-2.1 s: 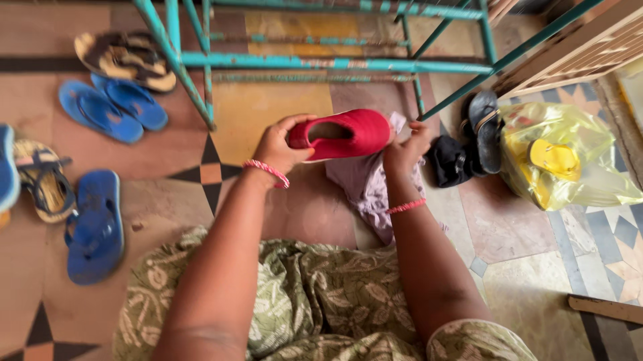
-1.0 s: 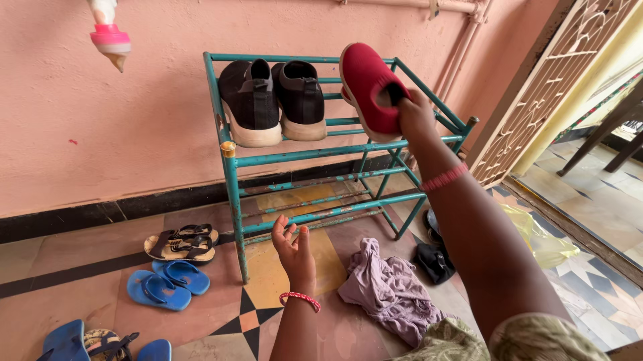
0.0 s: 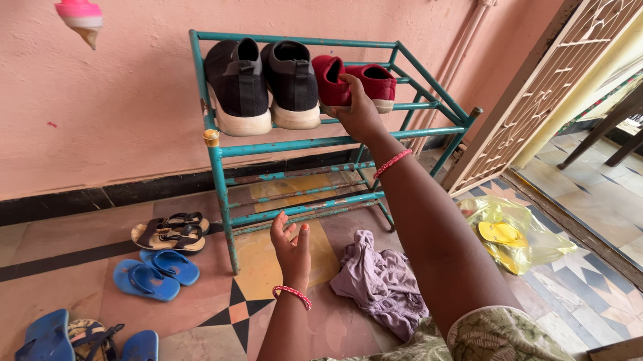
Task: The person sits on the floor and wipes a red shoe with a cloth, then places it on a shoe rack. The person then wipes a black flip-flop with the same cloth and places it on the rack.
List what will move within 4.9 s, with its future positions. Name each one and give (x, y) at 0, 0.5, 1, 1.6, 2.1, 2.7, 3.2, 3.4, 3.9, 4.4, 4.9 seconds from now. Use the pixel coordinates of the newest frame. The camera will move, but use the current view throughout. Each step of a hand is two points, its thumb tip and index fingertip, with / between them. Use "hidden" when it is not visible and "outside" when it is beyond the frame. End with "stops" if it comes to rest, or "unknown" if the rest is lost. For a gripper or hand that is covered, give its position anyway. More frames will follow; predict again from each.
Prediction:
red slip-on shoe: (375, 86) (369, 83) (366, 84) (366, 79) (345, 68) stops
black flip-flop with gold strap: (415, 166) (415, 166) (415, 166) (415, 166) (415, 166) (415, 166) (415, 166) (453, 179) (452, 184) (429, 188) (371, 186)
left hand: (305, 225)/(282, 213) (305, 226)/(284, 213) (309, 228)/(289, 214) (307, 225)/(289, 212) (300, 222)/(278, 209) (291, 221)/(280, 209) (312, 233)/(305, 222) (321, 238)/(314, 226) (332, 243)/(325, 231) (375, 232)/(372, 233) (343, 198)/(365, 200)
right hand: (330, 110)/(340, 75) (356, 105)/(384, 72) (347, 110)/(381, 66) (340, 106)/(377, 69) (333, 94)/(362, 56) (377, 183)/(370, 183) (460, 216)/(462, 218) (470, 226)/(472, 235) (479, 223)/(483, 228) (468, 235)/(464, 237) (397, 227)/(399, 220)

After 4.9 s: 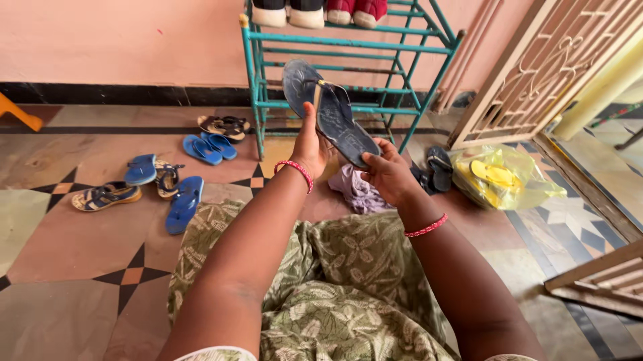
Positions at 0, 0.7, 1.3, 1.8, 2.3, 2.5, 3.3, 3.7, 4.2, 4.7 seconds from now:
black flip-flop with gold strap: (330, 113) (290, 123) (273, 167) (272, 179) (267, 155) (278, 173) (271, 187) (270, 168) (272, 172) (226, 147)
lilac cloth: (360, 189) (360, 189) (339, 169) (336, 171) (306, 196) (310, 196) (308, 194) (322, 189) (312, 184) (296, 196)
left hand: (306, 105)/(336, 110) (287, 110)/(305, 111) (281, 152)/(284, 151) (293, 160)/(294, 159) (258, 136)/(276, 146) (275, 143)/(283, 152) (279, 145)/(285, 146) (277, 146)/(278, 151) (271, 140)/(283, 144) (209, 136)/(252, 133)
right hand: (368, 153)/(372, 143) (369, 145)/(371, 141) (343, 155)/(349, 152) (367, 122)/(361, 115) (290, 177)/(273, 169) (310, 150)/(295, 142) (315, 141)/(308, 133) (345, 125)/(341, 118) (337, 132)/(334, 114) (258, 213)/(249, 179)

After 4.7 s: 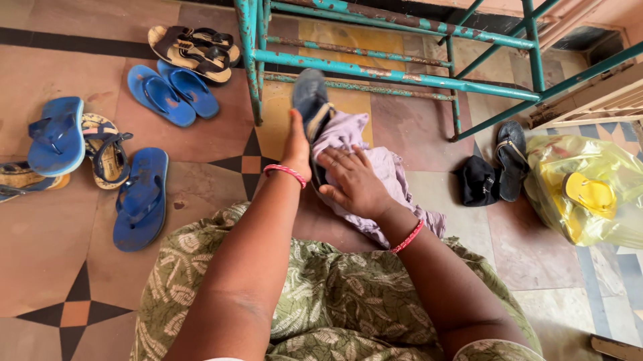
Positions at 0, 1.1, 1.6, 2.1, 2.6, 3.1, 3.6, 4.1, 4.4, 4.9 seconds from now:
black flip-flop with gold strap: (313, 120) (346, 132) (302, 120) (311, 121) (333, 124) (352, 135) (328, 128) (355, 157) stops
lilac cloth: (374, 178) (370, 190) (371, 199) (365, 202) (375, 197) (373, 198) (370, 200) (402, 181) (389, 185) (405, 172)
left hand: (292, 110)/(327, 118) (327, 114)/(349, 126) (273, 105)/(307, 109) (290, 105)/(324, 113) (318, 117)/(349, 122) (338, 126)/(349, 132) (316, 113)/(331, 124) (366, 161)/(363, 149) (368, 163)/(363, 157) (362, 141)/(365, 151)
right hand: (322, 190)/(322, 156) (340, 169)/(359, 121) (380, 180)/(364, 175) (341, 182)/(327, 158) (344, 168)/(348, 154) (357, 155)/(372, 141) (351, 181)/(340, 158) (416, 142)/(407, 130) (398, 144)/(390, 134) (432, 132)/(446, 118)

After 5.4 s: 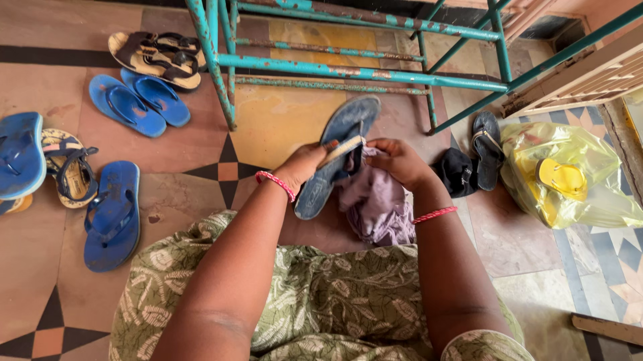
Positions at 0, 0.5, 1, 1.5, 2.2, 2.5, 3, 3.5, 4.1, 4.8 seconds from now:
black flip-flop with gold strap: (337, 156) (338, 160) (330, 163) (337, 154) (333, 153) (333, 160) (331, 168) (304, 142) (337, 144) (292, 125)
lilac cloth: (377, 199) (381, 175) (368, 182) (384, 174) (374, 189) (387, 169) (375, 182) (376, 169) (358, 193) (349, 195)
left hand: (338, 142)/(340, 156) (342, 158)/(342, 158) (336, 167)/(333, 166) (331, 155)/(340, 153) (333, 142)/(339, 151) (341, 155)/(342, 154) (341, 171)/(339, 167) (284, 116)/(312, 126) (318, 126)/(331, 130) (285, 113)/(296, 120)
right hand: (372, 159)/(365, 145) (405, 130)/(405, 118) (361, 145)/(345, 132) (403, 127)/(403, 110) (376, 159)/(362, 148) (421, 116)/(430, 105) (370, 152)/(353, 143) (384, 133)/(385, 115) (343, 153)/(338, 142) (326, 187)/(314, 166)

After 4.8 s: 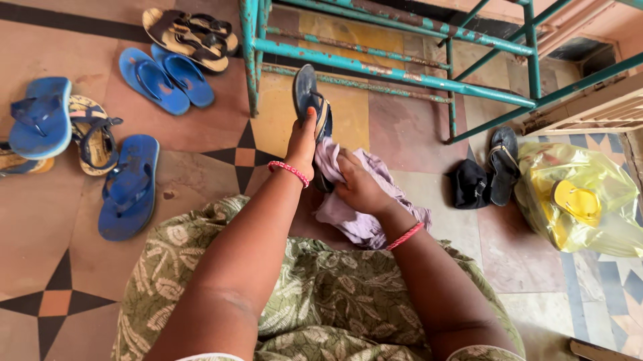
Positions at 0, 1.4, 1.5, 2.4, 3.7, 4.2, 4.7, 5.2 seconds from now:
black flip-flop with gold strap: (313, 120) (356, 148) (355, 148) (357, 147) (355, 142) (357, 139) (346, 165) (334, 183)
lilac cloth: (364, 196) (404, 190) (400, 195) (390, 200) (390, 181) (385, 181) (409, 168) (383, 183)
left hand: (309, 107)/(317, 116) (338, 116)/(365, 146) (340, 117)/(365, 148) (352, 155)/(358, 154) (354, 148)/(354, 149) (356, 142)/(355, 144) (354, 169)/(356, 152) (360, 157)/(364, 157)
right hand: (342, 185)/(332, 163) (418, 157)/(406, 132) (410, 168)/(389, 146) (389, 174)/(366, 145) (386, 147)/(385, 120) (386, 145)/(389, 129) (407, 132)/(420, 119) (378, 156)/(369, 142)

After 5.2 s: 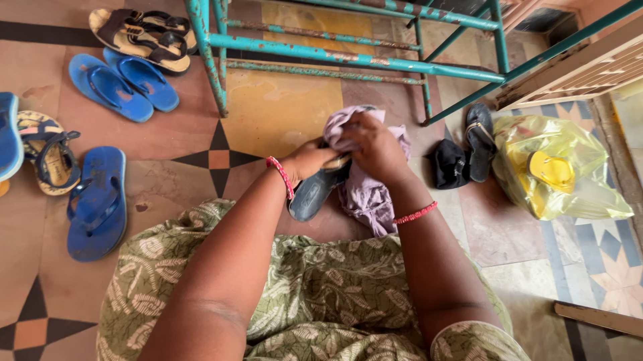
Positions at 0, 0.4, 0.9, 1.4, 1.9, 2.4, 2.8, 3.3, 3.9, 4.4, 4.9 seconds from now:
black flip-flop with gold strap: (321, 178) (303, 127) (291, 117) (303, 124) (324, 139) (338, 161) (339, 156) (340, 151) (342, 151) (336, 166) (332, 137)
lilac cloth: (369, 174) (377, 176) (348, 187) (362, 189) (376, 174) (377, 180) (376, 178) (390, 168) (381, 181) (390, 173) (390, 167)
left hand: (344, 150)/(349, 150) (278, 106)/(310, 112) (274, 109)/(312, 118) (299, 107)/(303, 119) (327, 130)/(325, 132) (349, 159)/(346, 151) (343, 162)/(342, 151) (338, 134)/(345, 153) (343, 134)/(348, 155) (349, 158)/(349, 164) (325, 116)/(339, 139)
right hand: (362, 148)/(351, 135) (371, 143)/(370, 129) (323, 173)/(322, 156) (350, 161)/(348, 144) (395, 136)/(400, 110) (370, 151)/(356, 143) (370, 138)/(352, 132) (407, 125)/(405, 108) (380, 140)/(374, 123) (386, 141)/(383, 130) (409, 123)/(412, 111)

